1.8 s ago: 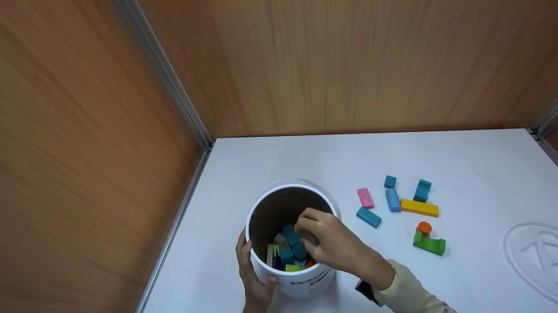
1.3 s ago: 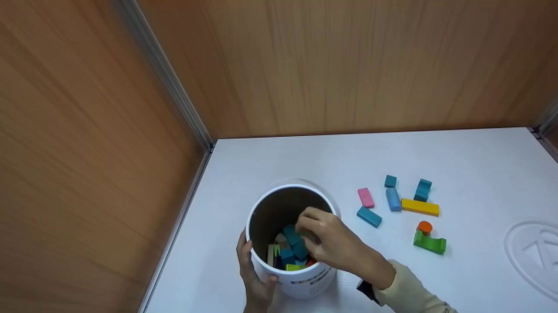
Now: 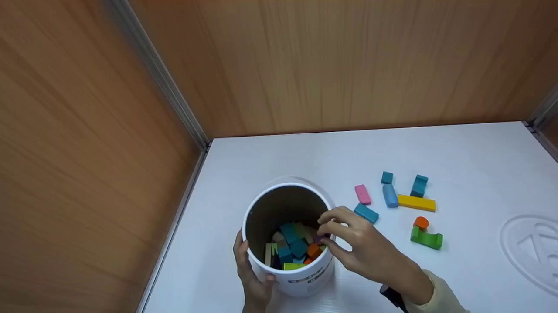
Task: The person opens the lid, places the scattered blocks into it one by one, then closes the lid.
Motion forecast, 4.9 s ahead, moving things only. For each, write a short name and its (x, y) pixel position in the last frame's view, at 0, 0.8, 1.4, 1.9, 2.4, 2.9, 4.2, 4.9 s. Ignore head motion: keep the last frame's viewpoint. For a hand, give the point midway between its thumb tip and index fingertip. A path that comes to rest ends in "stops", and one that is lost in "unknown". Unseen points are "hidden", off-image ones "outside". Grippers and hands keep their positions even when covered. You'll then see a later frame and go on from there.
right hand: (317, 242) (351, 223) (358, 218) (361, 215) (364, 216) (361, 219) (364, 219) (368, 217)

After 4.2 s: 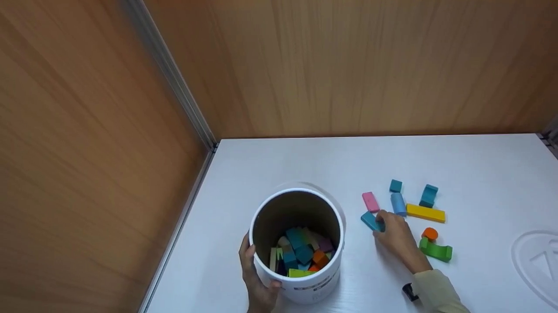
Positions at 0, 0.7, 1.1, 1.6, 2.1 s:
teal rectangular block: (372, 222) (375, 222) (380, 219) (383, 214) (387, 204)
right hand: (371, 227) (376, 225) (380, 221) (386, 217) (391, 210)

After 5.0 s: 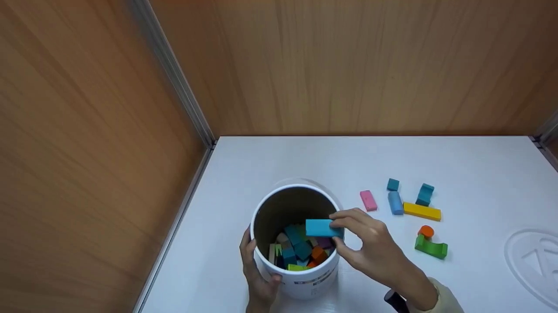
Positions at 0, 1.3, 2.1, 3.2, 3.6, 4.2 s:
teal rectangular block: (323, 228) hidden (327, 256) stops
right hand: (327, 236) (307, 243) (306, 243) (308, 244) (314, 245) (345, 238)

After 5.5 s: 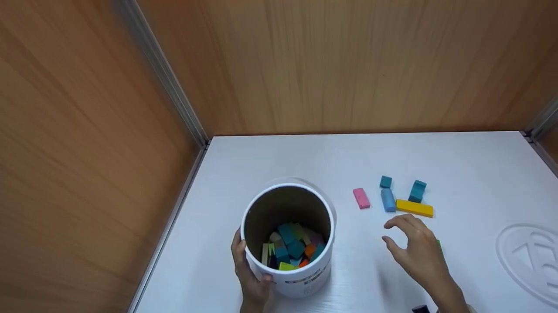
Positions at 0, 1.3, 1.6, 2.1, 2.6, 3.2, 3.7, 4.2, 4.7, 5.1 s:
green arch block: (418, 243) (418, 243) (418, 243) (418, 243) (410, 244) (414, 238) (419, 239) (415, 232) (406, 224) (399, 215)
right hand: (381, 234) (399, 242) (401, 244) (402, 247) (405, 247) (414, 242) (416, 239) (412, 235) (408, 227) (399, 218)

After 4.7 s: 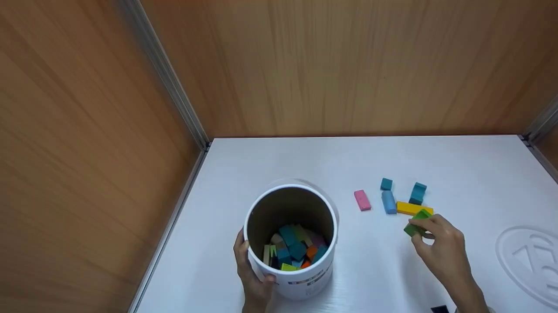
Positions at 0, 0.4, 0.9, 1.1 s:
green arch block: (417, 223) (408, 211) (389, 201) (380, 200)
right hand: (410, 228) (402, 219) (386, 215) (380, 215)

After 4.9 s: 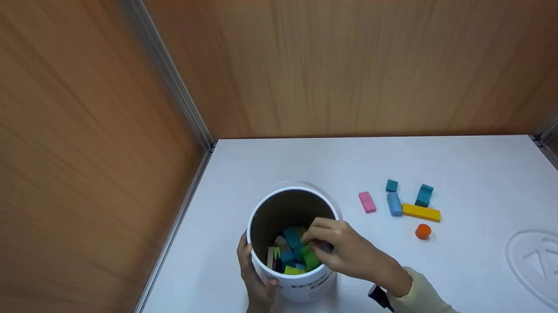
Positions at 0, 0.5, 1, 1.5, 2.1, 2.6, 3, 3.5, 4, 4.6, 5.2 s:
right hand: (302, 248) (303, 248) (308, 247) (320, 242) (341, 233) (352, 231) (364, 229) (377, 229) (389, 226) (400, 230) (405, 234)

